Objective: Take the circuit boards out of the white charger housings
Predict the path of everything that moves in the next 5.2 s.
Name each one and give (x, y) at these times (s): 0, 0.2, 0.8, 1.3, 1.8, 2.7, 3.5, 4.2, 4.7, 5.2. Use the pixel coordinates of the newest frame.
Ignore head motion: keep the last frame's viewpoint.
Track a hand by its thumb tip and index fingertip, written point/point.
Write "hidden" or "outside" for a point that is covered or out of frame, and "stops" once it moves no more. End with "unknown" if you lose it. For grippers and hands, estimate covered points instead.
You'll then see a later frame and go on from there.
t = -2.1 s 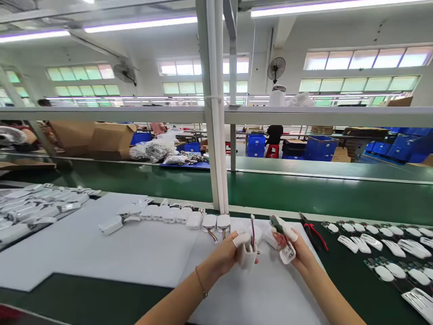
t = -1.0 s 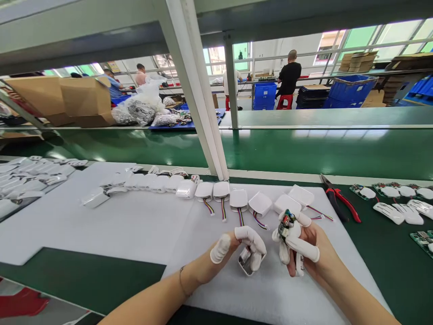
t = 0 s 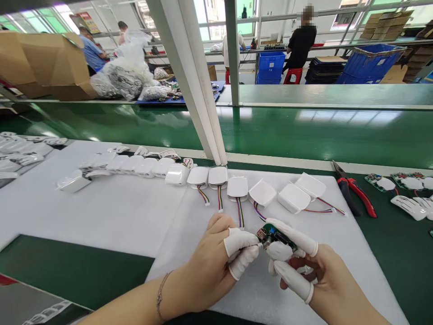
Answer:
white charger housing with colored wires: hidden hidden hidden hidden hidden hidden hidden hidden (221, 233) (226, 240)
green circuit board with wired white cap: (277, 242) (275, 245) (273, 237) (272, 246) (265, 244) (266, 245) (265, 243) (266, 244) (276, 257) (286, 269)
left hand: (251, 246)/(257, 248) (251, 247)/(255, 252) (250, 242)/(252, 245) (251, 250)/(252, 254) (244, 251)/(245, 265) (238, 244)/(237, 267) (242, 240)/(240, 253) (232, 244)/(236, 261) (236, 260)/(235, 279) (248, 269)/(235, 283)
right hand: (277, 262)/(268, 234) (273, 261)/(261, 228) (270, 254)/(261, 237) (269, 267)/(260, 251) (261, 267)/(258, 255) (263, 263)/(255, 233) (263, 257)/(260, 241) (268, 266)/(259, 232) (276, 291)/(270, 252) (288, 286)/(283, 267)

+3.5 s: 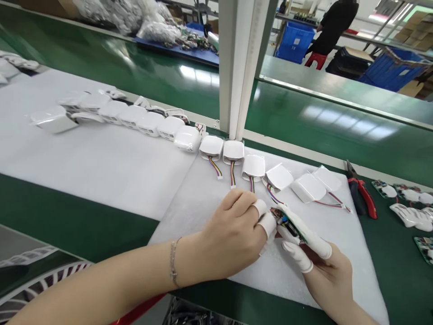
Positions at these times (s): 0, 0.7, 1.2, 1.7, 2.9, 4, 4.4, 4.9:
white charger housing with colored wires: hidden hidden (239, 210) (239, 217) hidden hidden hidden (237, 224)
green circuit board with wired white cap: (289, 227) (291, 228) (292, 241) (293, 252) (295, 221) (292, 228) (289, 240) (292, 253)
left hand: (261, 220)/(258, 232) (254, 222)/(254, 238) (258, 238)/(253, 254) (264, 248)/(248, 257) (267, 227)/(274, 225) (262, 220)/(271, 226) (266, 246)/(272, 238) (273, 263)/(267, 257)
right hand: (284, 239)/(284, 224) (289, 248)/(287, 216) (287, 270)/(289, 236) (293, 266)/(292, 250) (310, 235)/(296, 207) (298, 242)/(285, 233) (292, 260)/(293, 230) (298, 270)/(298, 240)

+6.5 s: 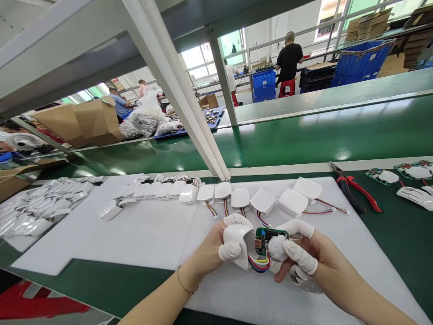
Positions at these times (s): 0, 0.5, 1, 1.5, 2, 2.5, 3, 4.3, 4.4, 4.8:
white charger housing with colored wires: (238, 245) (241, 243) (244, 247) (246, 251) (246, 269) (250, 268) (260, 266) (254, 274) (251, 267) (260, 264)
green circuit board with wired white cap: (271, 243) (268, 243) (267, 245) (269, 249) (267, 273) (260, 264) hidden hidden hidden (268, 263)
left hand: (244, 251)/(249, 231) (253, 241)/(250, 233) (257, 245)/(252, 237) (259, 249)/(253, 244) (245, 254)/(258, 259) (237, 236)/(275, 271) (253, 279)/(273, 239) unknown
right hand: (278, 238)/(273, 245) (271, 237)/(273, 249) (270, 239)/(272, 249) (265, 245)/(270, 252) (284, 264)/(272, 262) (248, 286)/(251, 256) (267, 271)/(271, 233) (259, 291)/(250, 268) (262, 290)/(260, 266) (355, 188)/(362, 189)

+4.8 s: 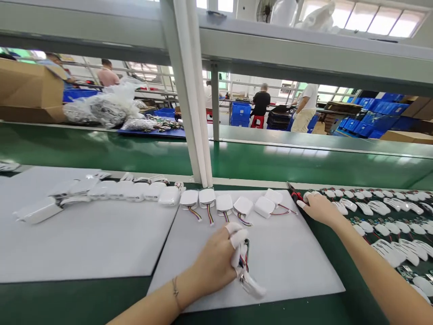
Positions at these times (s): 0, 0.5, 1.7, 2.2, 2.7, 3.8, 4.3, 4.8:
white charger housing with colored wires: (239, 254) (243, 269) (243, 280) (244, 283) (242, 280) (241, 277) (238, 272) (237, 274)
green circuit board with wired white cap: (246, 252) (250, 268) (250, 271) (250, 274) (247, 271) (245, 268) (242, 268) (242, 270)
red and black needle-nose pliers: (296, 194) (297, 192) (289, 298) (292, 297) (286, 267) hidden (295, 296) (294, 303)
left hand: (232, 260)/(245, 244) (235, 280)/(244, 266) (237, 275)/(252, 264) (236, 276)/(253, 263) (234, 278)/(245, 270) (235, 277)/(247, 256) (236, 262)/(245, 251) (236, 267)/(243, 252)
right hand: (299, 200)/(303, 200) (292, 194)/(295, 194) outside/(285, 296) outside/(285, 302) (291, 287)/(291, 290) unknown

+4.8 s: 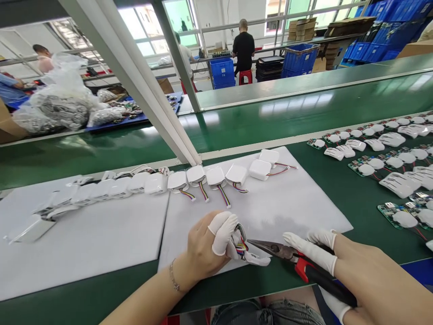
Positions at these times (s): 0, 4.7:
white charger housing with colored wires: (235, 242) (2, 225)
red and black needle-nose pliers: (298, 260) (318, 176)
left hand: (233, 235)/(238, 220) (47, 213)/(51, 215)
right hand: (338, 289)/(293, 255) (326, 180)/(328, 187)

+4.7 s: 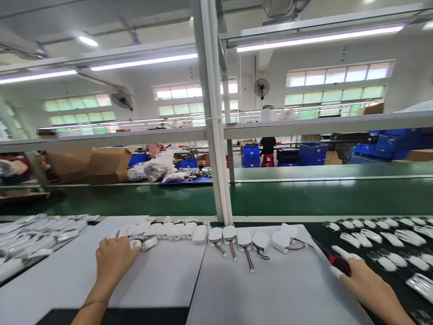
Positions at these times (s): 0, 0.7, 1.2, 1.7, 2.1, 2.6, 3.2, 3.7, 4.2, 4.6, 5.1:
white charger housing with colored wires: (122, 242) (146, 244) stops
red and black needle-nose pliers: (334, 259) (319, 239) stops
white charger housing with colored wires: (260, 240) (262, 243) (259, 270) (258, 268) (256, 267) (260, 293) (246, 279) (248, 259) (246, 276) (246, 275) hidden
green circuit board with wired white cap: (332, 226) (332, 226) (326, 215) (320, 202) (280, 246) (274, 250) (273, 245) (271, 247) (273, 253) (273, 254) (268, 260)
left hand: (136, 241)/(135, 243) (248, 257)/(258, 258) (249, 267)/(259, 271) (271, 282)/(266, 265) (273, 260)/(265, 258) (257, 272)/(269, 266) (250, 251)/(259, 260) (249, 251)/(248, 267) (261, 263)/(260, 270) (258, 260)/(259, 269) (259, 269)/(258, 278)
right hand: (340, 263)/(344, 272) (348, 242)/(352, 239) (321, 223)/(324, 218) (319, 192)/(309, 197) (273, 248)/(270, 241) (276, 251)/(271, 240) (274, 241)/(271, 243) (273, 245)/(274, 257) (275, 248)/(269, 245) (273, 250)/(270, 251) (272, 273)/(264, 250)

